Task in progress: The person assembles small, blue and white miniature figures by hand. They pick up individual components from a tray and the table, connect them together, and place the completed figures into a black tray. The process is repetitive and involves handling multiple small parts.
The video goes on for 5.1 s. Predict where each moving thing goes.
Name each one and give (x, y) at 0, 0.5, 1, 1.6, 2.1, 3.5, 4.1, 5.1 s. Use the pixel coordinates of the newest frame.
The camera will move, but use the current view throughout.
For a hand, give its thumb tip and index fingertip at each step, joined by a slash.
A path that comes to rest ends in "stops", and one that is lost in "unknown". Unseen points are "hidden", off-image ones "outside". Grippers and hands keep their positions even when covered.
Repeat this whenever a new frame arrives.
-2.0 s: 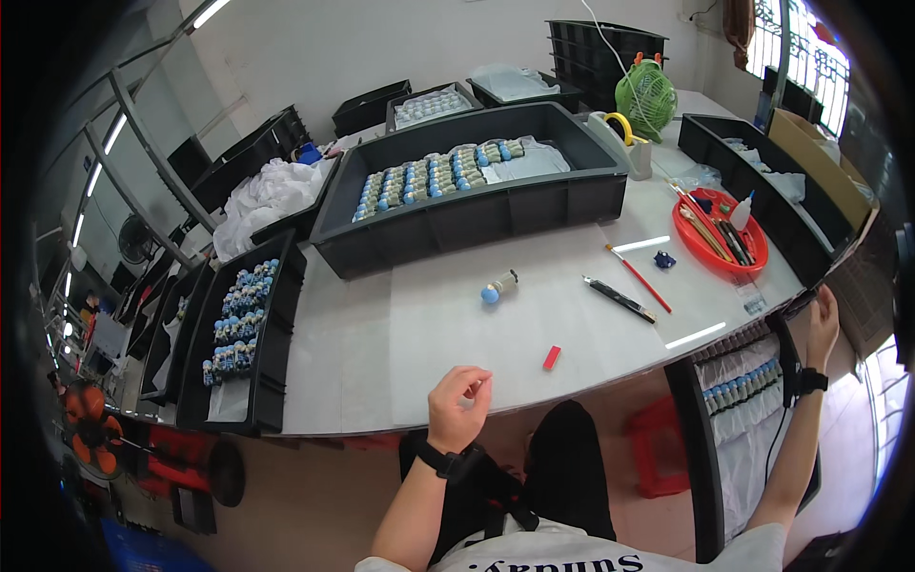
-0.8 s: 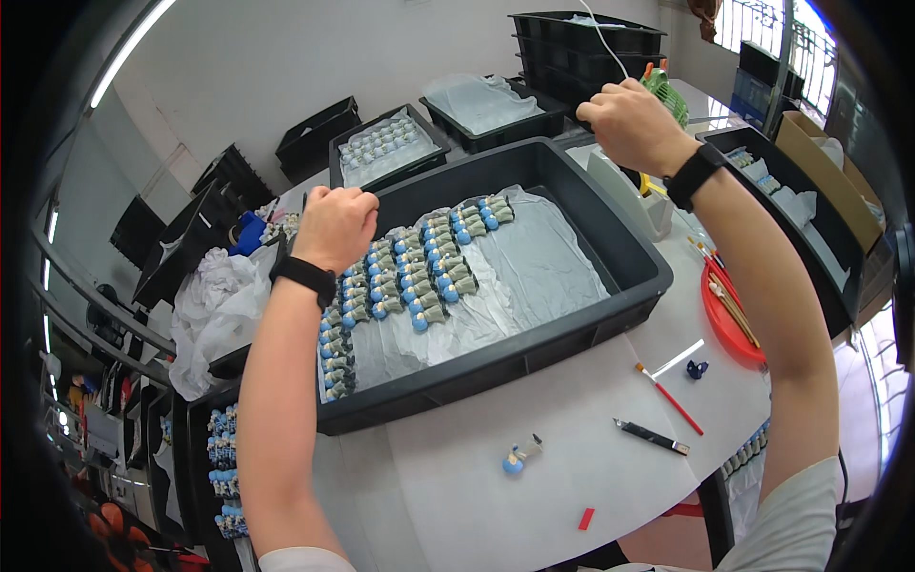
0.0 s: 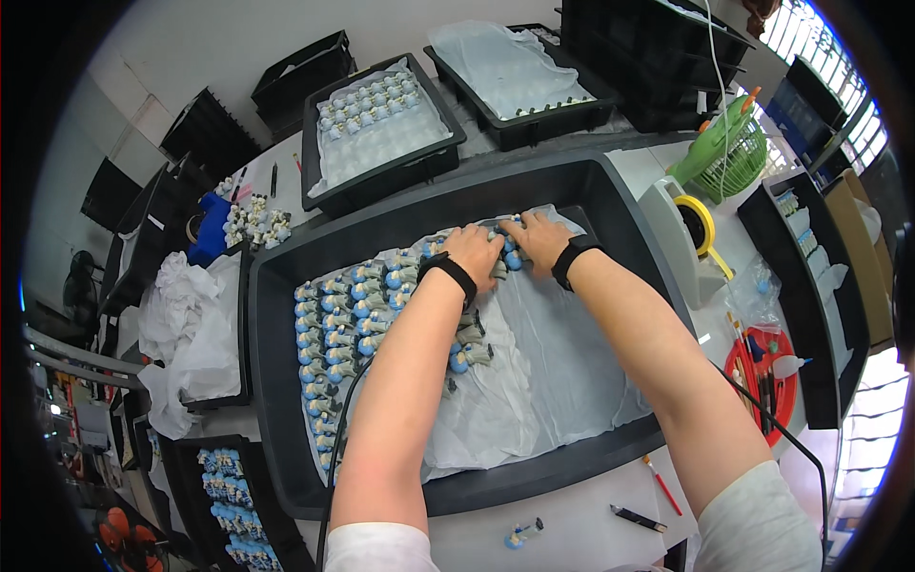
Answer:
bunch of blue-haired figures: (512, 249) (515, 255) (607, 337) (570, 515) stops
bunch of blue-haired figures: (479, 239) (481, 249) (496, 260) (471, 529) (465, 542) (465, 542) (465, 542) hidden
bunch of blue-haired figures: (469, 347) (469, 347) (469, 347) (469, 347) (469, 347) (554, 561) (557, 554) (557, 554)
bunch of blue-haired figures: (427, 380) (427, 380) (427, 380) (427, 380) (427, 380) (436, 357) (426, 315) (491, 541)
left hand: (491, 281)/(497, 242) (490, 286)/(493, 250) (490, 300)/(504, 249) (479, 558)/(473, 539) (403, 398)/(386, 346) (431, 379)/(434, 331) (439, 360)/(449, 341) (511, 567)/(513, 551)
right hand: (538, 265)/(505, 223) (534, 255)/(509, 224) (627, 336)/(587, 297) (586, 521)/(556, 505) (521, 357)/(503, 335) outside/(545, 563) (568, 541)/(545, 522) (472, 289)/(434, 249)

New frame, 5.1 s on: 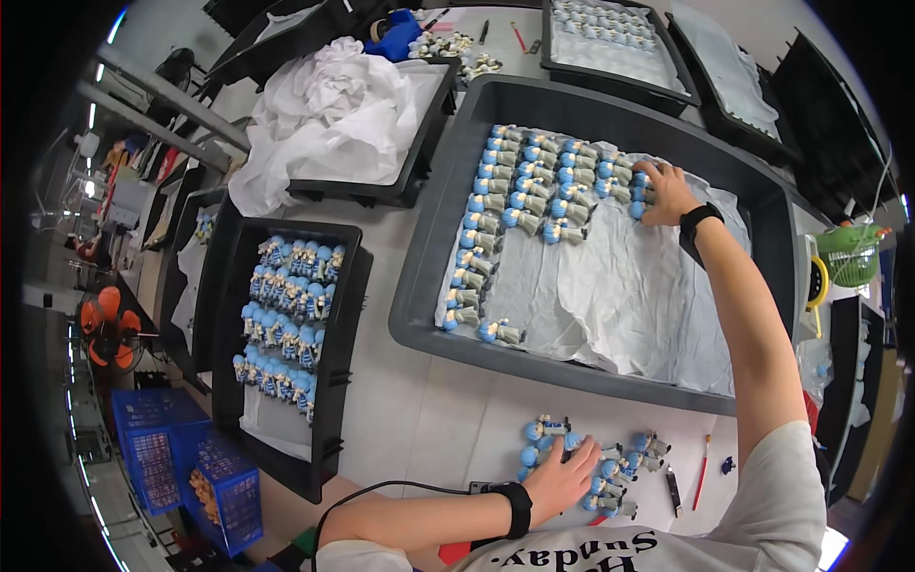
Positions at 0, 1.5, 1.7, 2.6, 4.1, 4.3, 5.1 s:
bunch of blue-haired figures: (465, 300) (465, 300) (465, 300) (474, 251) (559, 444) (567, 440) hidden
bunch of blue-haired figures: (613, 176) (613, 176) (613, 176) (613, 176) (613, 176) (609, 180) (644, 166)
left hand: (568, 488)/(579, 471) (519, 461)/(520, 442) (542, 491)/(543, 471) (456, 325)/(486, 276) (545, 484)/(579, 459) (553, 481)/(594, 455) (571, 478)/(577, 454)
right hand: (650, 218)/(637, 168) (650, 215)/(646, 175) (649, 234)/(635, 186) (646, 221)/(646, 184) (640, 194)/(633, 166) (619, 198)/(608, 164) (655, 179)/(652, 155)

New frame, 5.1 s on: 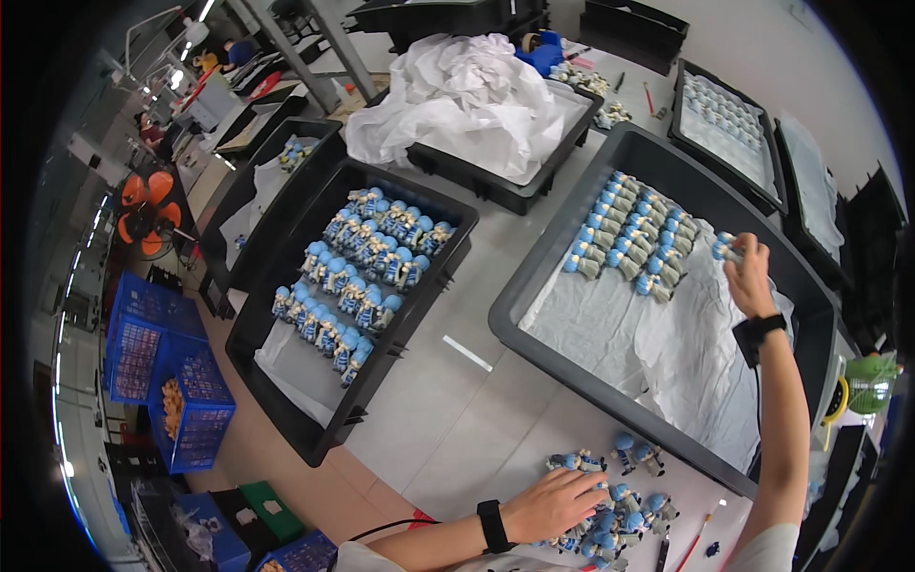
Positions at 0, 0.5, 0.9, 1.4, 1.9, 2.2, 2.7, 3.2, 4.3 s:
bunch of blue-haired figures: (729, 250) (700, 506) (613, 557) hidden hidden hidden hidden hidden hidden
left hand: (590, 516)/(603, 494) (548, 505)/(563, 499) (494, 554)/(498, 557) (529, 518)/(522, 489) (504, 502)/(504, 488) (499, 509)/(502, 504) (504, 512)/(509, 499) (513, 525)/(536, 511) (498, 508)/(521, 499)
right hand: (734, 264)/(738, 243) (693, 537)/(707, 521) (618, 561)/(631, 551) (613, 505)/(636, 483) (519, 553)/(526, 543) (510, 529)/(520, 518) (515, 534)/(528, 529) (520, 550)/(530, 535) (511, 545)/(519, 526)

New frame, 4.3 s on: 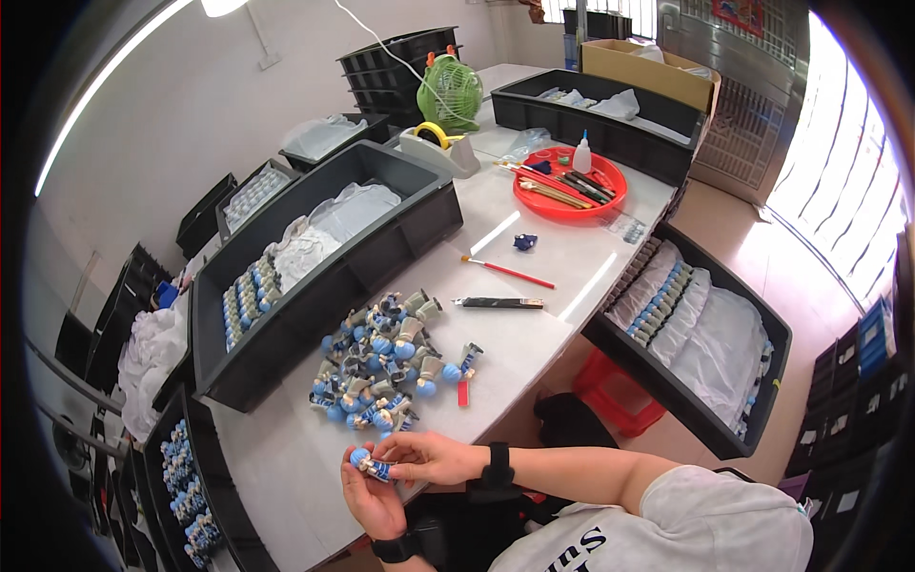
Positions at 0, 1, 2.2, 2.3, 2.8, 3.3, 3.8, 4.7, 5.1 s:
blue-haired miniature figure: (370, 465) (375, 460) (377, 454) (378, 454) (378, 453) (380, 454) (383, 453) (383, 450) (384, 457)
left hand: (343, 468)/(353, 447) (355, 465)/(355, 443) (362, 457)/(364, 434) (361, 457)/(364, 436) (361, 456)/(365, 436) (366, 464)/(370, 437) (364, 460)/(367, 438) (371, 455)/(365, 432) (371, 455)/(369, 435)
right hand: (393, 472)/(376, 458) (398, 466)/(379, 449) (403, 459)/(387, 440) (404, 457)/(388, 438) (403, 456)/(385, 439) (410, 470)/(393, 436) (410, 475)/(393, 437) (410, 467)/(395, 432) (409, 470)/(391, 440)

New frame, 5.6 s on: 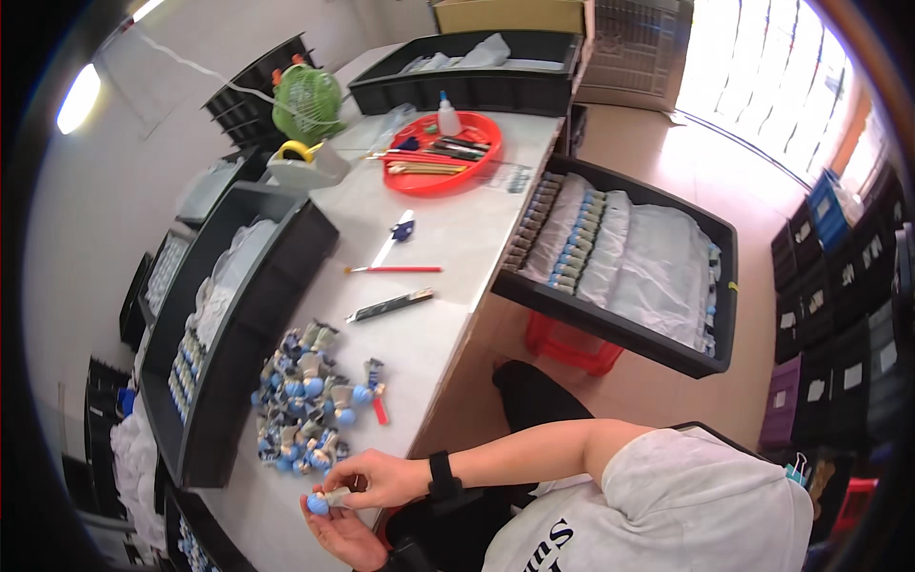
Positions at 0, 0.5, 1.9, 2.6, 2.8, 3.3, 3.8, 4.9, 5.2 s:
blue-haired miniature figure: (330, 499) (566, 231) hidden hidden hidden hidden hidden hidden hidden
blue-haired miniature figure: (327, 461) (327, 461) (327, 461) (341, 464) (347, 469) (321, 496) (333, 491) stops
left hand: (314, 516)/(307, 494) (318, 510)/(313, 499) (335, 503)/(328, 493) (360, 469)/(335, 462) (355, 484)/(338, 476) (313, 507)/(302, 487) (318, 502)/(312, 479) stops
right hand: (346, 502)/(329, 489) (582, 240)/(573, 221) (625, 310)/(625, 306) (375, 457)/(347, 438) (368, 458)/(339, 452) (339, 503)/(331, 488) (354, 494)/(334, 481) (360, 497)/(331, 476) (359, 500)/(327, 476)

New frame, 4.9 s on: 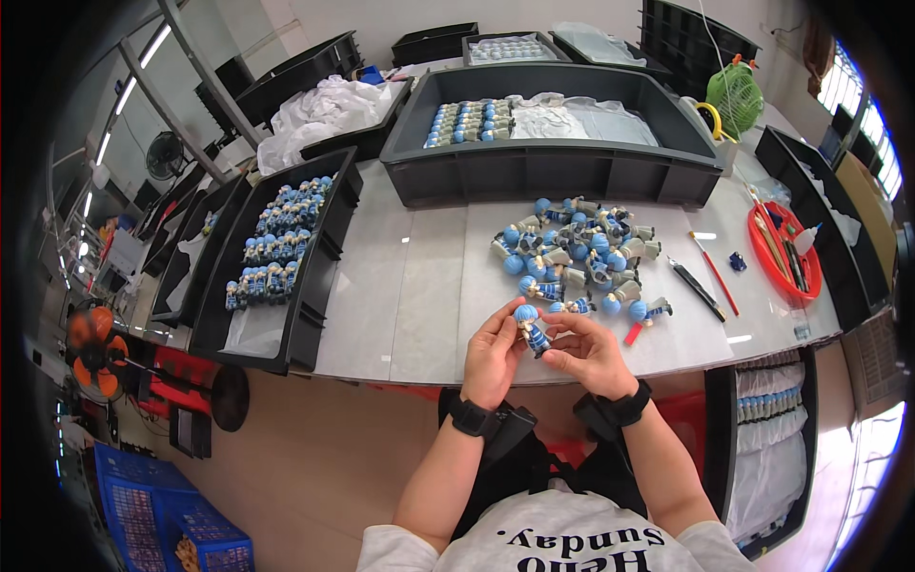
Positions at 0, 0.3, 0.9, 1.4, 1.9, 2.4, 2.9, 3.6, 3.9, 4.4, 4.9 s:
blue-haired miniature figure: (530, 329) (532, 327) (532, 327) (535, 327) (535, 327) (542, 334) (691, 378) (732, 463) (743, 459) hidden hidden
blue-haired miniature figure: (570, 307) (570, 307) (570, 307) (570, 307) (570, 307) (570, 307) (570, 307) (570, 307) (570, 307) (570, 311) (557, 332)
left hand: (509, 316)/(525, 298) (509, 317)/(524, 299) (508, 324)/(518, 302) (524, 321)/(527, 307) (522, 324)/(524, 306) (521, 335)/(522, 314) (481, 318)/(488, 306) (492, 324)/(498, 313) (512, 331)/(518, 319) (521, 328)/(525, 315) (534, 330)/(538, 311)
right hand: (548, 357)/(546, 318) (547, 358)/(546, 315) (547, 358)/(547, 316) (556, 355)/(556, 314) (552, 359)/(552, 317) (547, 353)/(545, 319) (704, 395)/(707, 369) (730, 472)/(734, 467) (752, 444)/(757, 439) (593, 332)/(589, 305) (552, 349)/(563, 315)

